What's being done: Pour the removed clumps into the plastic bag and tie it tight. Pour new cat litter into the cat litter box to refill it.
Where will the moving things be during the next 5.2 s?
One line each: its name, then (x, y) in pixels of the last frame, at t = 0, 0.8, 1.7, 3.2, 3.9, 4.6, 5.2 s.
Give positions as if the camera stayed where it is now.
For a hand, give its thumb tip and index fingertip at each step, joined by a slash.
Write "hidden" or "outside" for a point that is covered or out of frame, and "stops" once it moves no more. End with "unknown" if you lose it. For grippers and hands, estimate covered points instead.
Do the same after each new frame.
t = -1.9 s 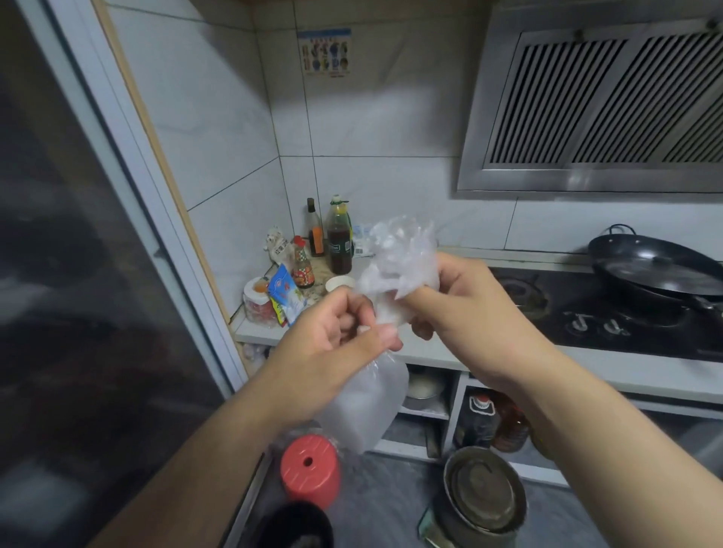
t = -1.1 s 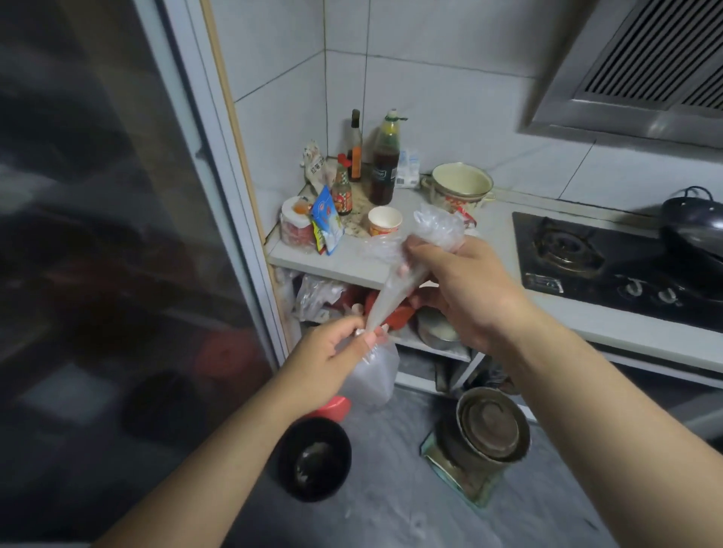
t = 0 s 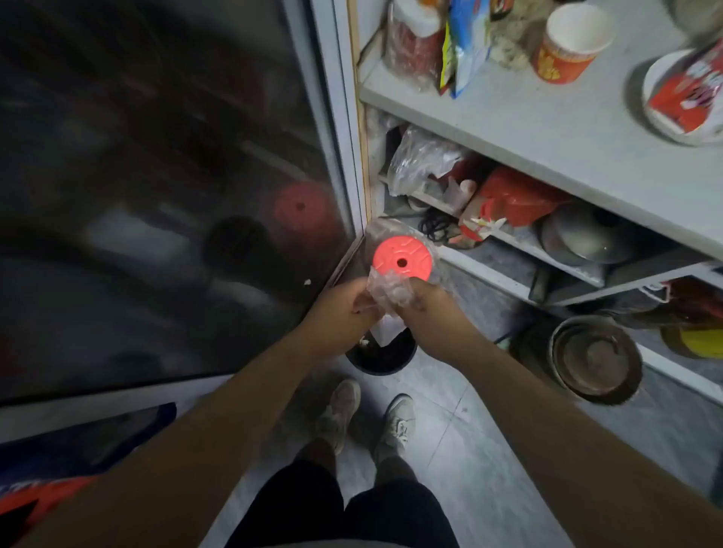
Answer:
translucent plastic bag: (390, 305) (364, 336) (370, 340) hidden hidden hidden hidden
left hand: (387, 304)/(392, 294) (354, 356)/(364, 352) (347, 373)/(361, 358) (463, 425)/(510, 390) outside outside outside
right hand: (389, 295)/(383, 294) (362, 361)/(360, 341) (350, 373)/(365, 349) (496, 466)/(547, 431) outside outside outside

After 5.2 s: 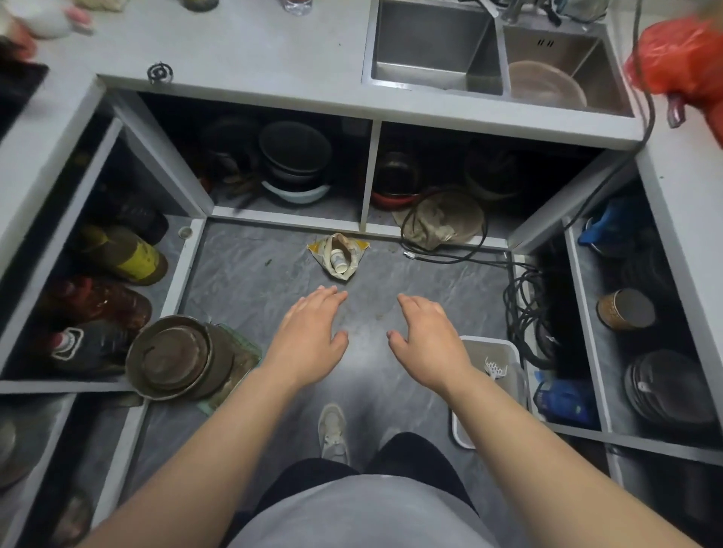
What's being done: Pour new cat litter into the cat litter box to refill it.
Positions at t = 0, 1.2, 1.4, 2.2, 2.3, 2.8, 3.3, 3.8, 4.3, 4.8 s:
white paper cup: (339, 261) (339, 261) (339, 261) hidden hidden hidden hidden (334, 252) (337, 260) (360, 273)
left hand: (345, 325)/(342, 285) (321, 252)/(320, 239) (318, 259)/(319, 251) (329, 273)/(328, 258) (327, 273)/(327, 258) (326, 270)/(323, 260) (327, 273)/(322, 257) (326, 267)/(326, 258) (326, 277)/(326, 264) (352, 279)/(354, 268)
right hand: (392, 328)/(403, 292) (347, 245)/(352, 239) (339, 254)/(344, 249) (332, 259)/(335, 248) (332, 261)/(335, 248) (333, 263)/(334, 252) (328, 257)/(330, 247) (329, 256)/(338, 248) (331, 265)/(340, 257) (352, 278)/(363, 267)

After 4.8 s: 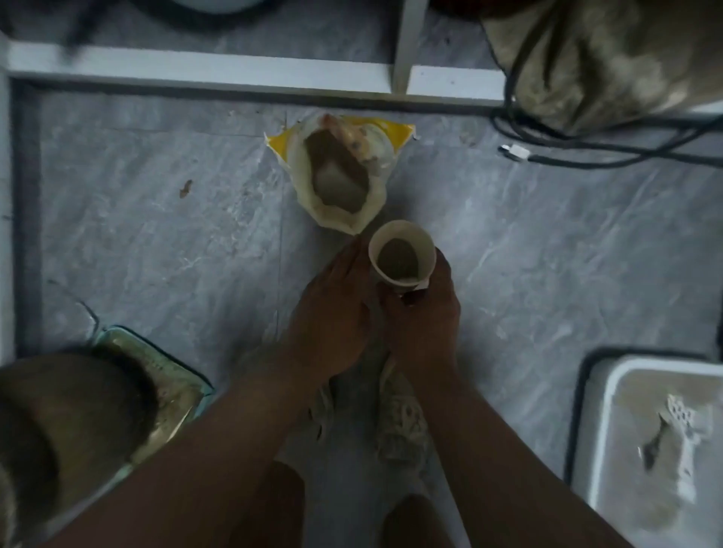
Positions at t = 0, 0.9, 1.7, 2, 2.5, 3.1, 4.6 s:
white paper cup: (402, 258) outside outside outside outside outside outside
left hand: (376, 288)/(381, 238) outside/(665, 508) outside outside/(706, 547) outside/(656, 522) outside/(649, 520) outside/(650, 521)
right hand: (376, 276)/(411, 240) outside outside outside outside outside outside

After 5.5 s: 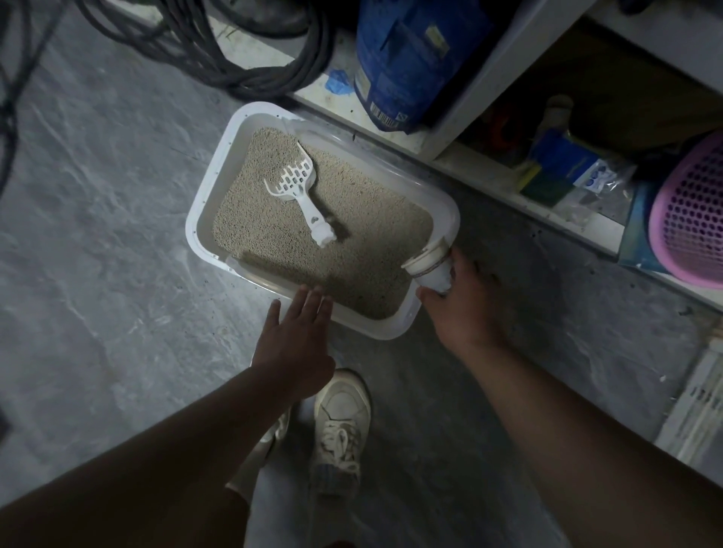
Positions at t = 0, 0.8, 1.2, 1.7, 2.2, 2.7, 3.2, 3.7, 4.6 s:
white paper cup: (432, 267) (417, 295) (413, 297) (404, 307) (404, 303) (439, 268) (441, 250) (439, 245) (433, 256)
right hand: (421, 289)/(446, 255) (410, 320)/(427, 280) (410, 325)/(421, 280) (402, 333)/(416, 287) (401, 332)/(417, 286) (423, 290)/(455, 257) (426, 268)/(458, 234) (424, 265)/(458, 232) (416, 274)/(459, 238)

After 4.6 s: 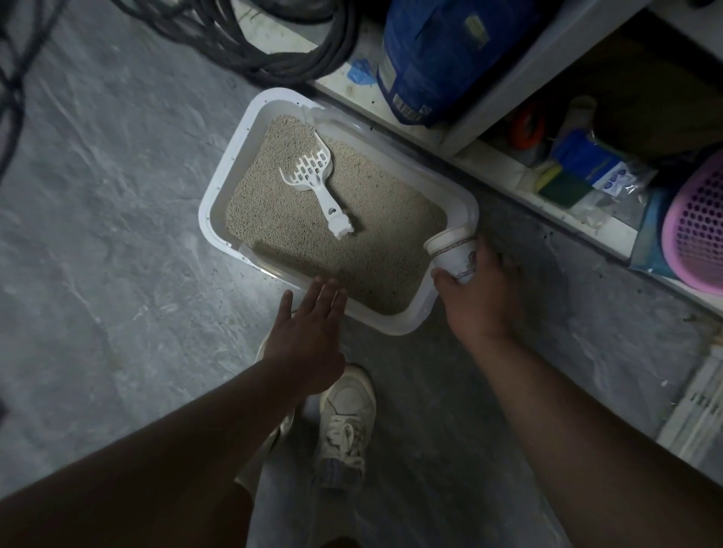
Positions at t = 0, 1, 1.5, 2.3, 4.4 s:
white paper cup: (454, 252) (412, 287) (395, 291) (48, 394) outside
left hand: (343, 343)/(342, 282) (343, 348)/(340, 285) (351, 353)/(341, 284) outside outside
right hand: (436, 270)/(481, 234) (396, 312)/(425, 270) (387, 329)/(413, 275) (2, 470)/outside outside

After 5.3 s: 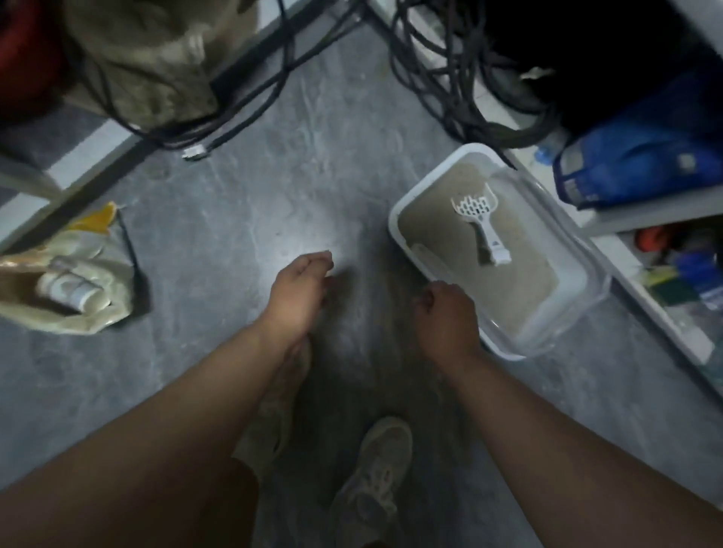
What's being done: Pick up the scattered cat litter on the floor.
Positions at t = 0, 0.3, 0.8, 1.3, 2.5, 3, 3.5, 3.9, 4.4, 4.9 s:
left hand: (326, 256)/(334, 254) (332, 214)/(341, 221) (341, 257)/(349, 263) (334, 262)/(346, 268) (310, 262)/(327, 270) (311, 267)/(329, 274) (308, 277)/(334, 284) (307, 280)/(331, 285) (302, 277)/(326, 282) (233, 270)/(260, 267)
right hand: (424, 298)/(426, 298) (432, 285)/(438, 283) (406, 313)/(406, 313) (389, 324)/(395, 318) (364, 300)/(369, 289) (352, 300)/(354, 304) (309, 303)/(317, 288) (367, 324)/(372, 325) (362, 308)/(366, 303) (317, 298)/(318, 294)

